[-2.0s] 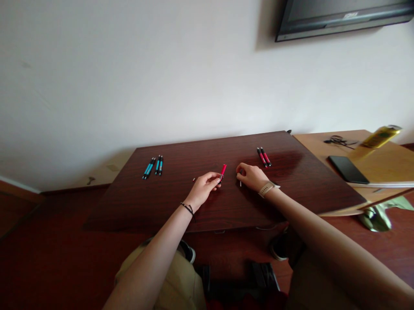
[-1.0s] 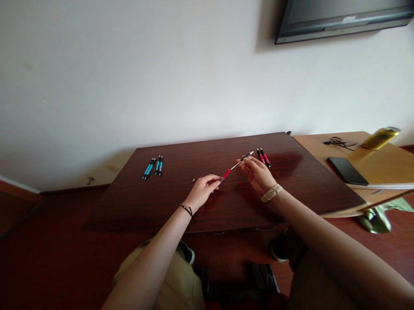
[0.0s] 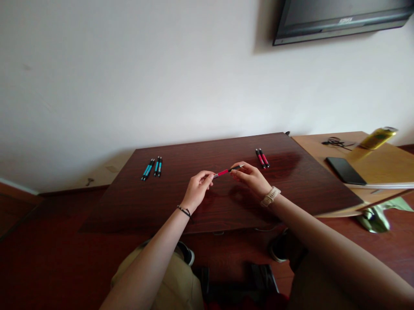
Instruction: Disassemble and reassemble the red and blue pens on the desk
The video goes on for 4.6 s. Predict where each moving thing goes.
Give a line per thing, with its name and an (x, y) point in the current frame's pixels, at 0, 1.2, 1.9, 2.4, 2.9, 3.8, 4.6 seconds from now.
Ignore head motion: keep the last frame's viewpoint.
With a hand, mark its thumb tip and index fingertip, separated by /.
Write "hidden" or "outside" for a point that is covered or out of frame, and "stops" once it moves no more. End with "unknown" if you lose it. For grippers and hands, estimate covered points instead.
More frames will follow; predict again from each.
red pen: (224, 172) (219, 181) (221, 177) (222, 175) stops
left hand: (214, 175)/(215, 177) (220, 184)/(221, 182) (217, 180)/(217, 179) (212, 176)/(211, 174) (209, 174)/(210, 175) (193, 178)/(194, 174) (204, 179)/(206, 175)
right hand: (232, 172)/(232, 170) (229, 178)/(230, 182) (232, 176)/(231, 173) (234, 170)/(236, 179) (234, 173)/(234, 172) stops

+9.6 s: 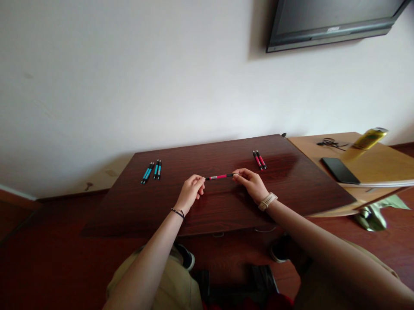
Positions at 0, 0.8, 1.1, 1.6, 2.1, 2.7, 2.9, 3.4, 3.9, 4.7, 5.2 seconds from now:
red pen: (221, 177) (220, 176) (221, 176) (221, 178) (222, 180) (221, 179) (220, 180) (220, 177) (220, 178) (231, 182) (228, 170)
left hand: (206, 179)/(205, 183) (206, 179)/(205, 184) (206, 180)/(205, 183) (206, 181)/(205, 185) (207, 184)/(206, 189) (203, 183)/(204, 187) (207, 184)/(207, 189) (202, 181)/(202, 186) (204, 182)/(203, 188) (222, 196)/(220, 193) (230, 189)/(227, 186)
right hand: (234, 176)/(234, 175) (234, 176)/(234, 174) (235, 174)/(234, 174) (235, 174)/(238, 182) (236, 175)/(240, 181) (237, 175)/(238, 179) (234, 177)/(236, 181) (237, 175)/(237, 179) (236, 176)/(237, 179) (240, 170)/(237, 174) (234, 175)/(233, 166)

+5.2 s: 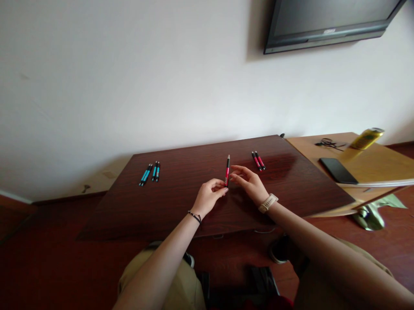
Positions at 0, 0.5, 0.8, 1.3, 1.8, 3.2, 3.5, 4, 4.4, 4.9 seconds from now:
red pen: (228, 171) (227, 168) (230, 168) (251, 158) (251, 160) stops
left hand: (229, 190)/(227, 187) (231, 185)/(227, 183) (235, 184)/(231, 183) (234, 186)/(234, 187) stops
right hand: (234, 176)/(232, 167) (230, 189)/(226, 174) (233, 187)/(227, 176) (254, 170)/(250, 162) (255, 170)/(251, 164) (256, 170)/(253, 164) (256, 170)/(253, 164) (261, 172)/(256, 161) stops

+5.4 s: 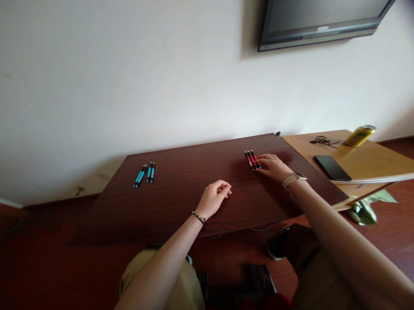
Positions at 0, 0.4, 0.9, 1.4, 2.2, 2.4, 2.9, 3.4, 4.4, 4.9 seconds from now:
blue pen: (153, 172) (153, 172) (153, 172) (153, 172) (153, 172) (153, 172) (152, 172) (161, 172) (211, 183) (210, 183)
left hand: (230, 188)/(232, 189) (230, 188)/(232, 189) (230, 187)/(232, 189) (230, 188)/(232, 190) (212, 185)/(214, 186) (185, 178)/(186, 177) (154, 182)/(149, 185) (157, 180)/(156, 182) (197, 185)/(197, 188) (195, 182)/(195, 192)
right hand: (257, 169)/(253, 163) (260, 168)/(253, 160) (259, 168)/(254, 162) (260, 168)/(254, 159) (225, 201)/(219, 189) (225, 201)/(219, 190) (225, 201)/(219, 190) (225, 201)/(219, 190) (230, 181)/(230, 180) (228, 182)/(229, 181)

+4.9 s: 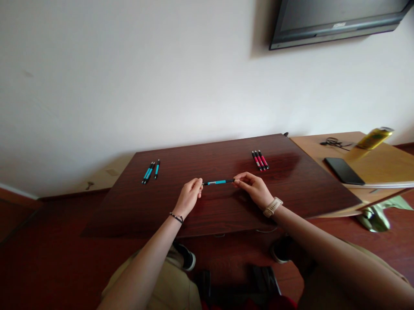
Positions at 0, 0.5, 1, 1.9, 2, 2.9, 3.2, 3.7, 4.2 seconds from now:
blue pen: (219, 182) (218, 182) (218, 182) (209, 180) (206, 179) (197, 182) (211, 187) (215, 188) (216, 188)
left hand: (202, 180)/(202, 190) (203, 181)/(203, 190) (203, 179)/(202, 191) (197, 176)/(193, 189) (195, 175)/(191, 189) (187, 178)/(183, 192) (200, 181)/(196, 195) (206, 184)/(201, 195) (207, 185)/(201, 196)
right hand: (236, 181)/(236, 180) (236, 181)/(236, 180) (236, 182)/(236, 180) (237, 180)/(237, 178) (238, 179)/(238, 177) (242, 177)/(241, 175) (227, 184)/(224, 182) (231, 183)/(225, 184) (226, 189)/(224, 186)

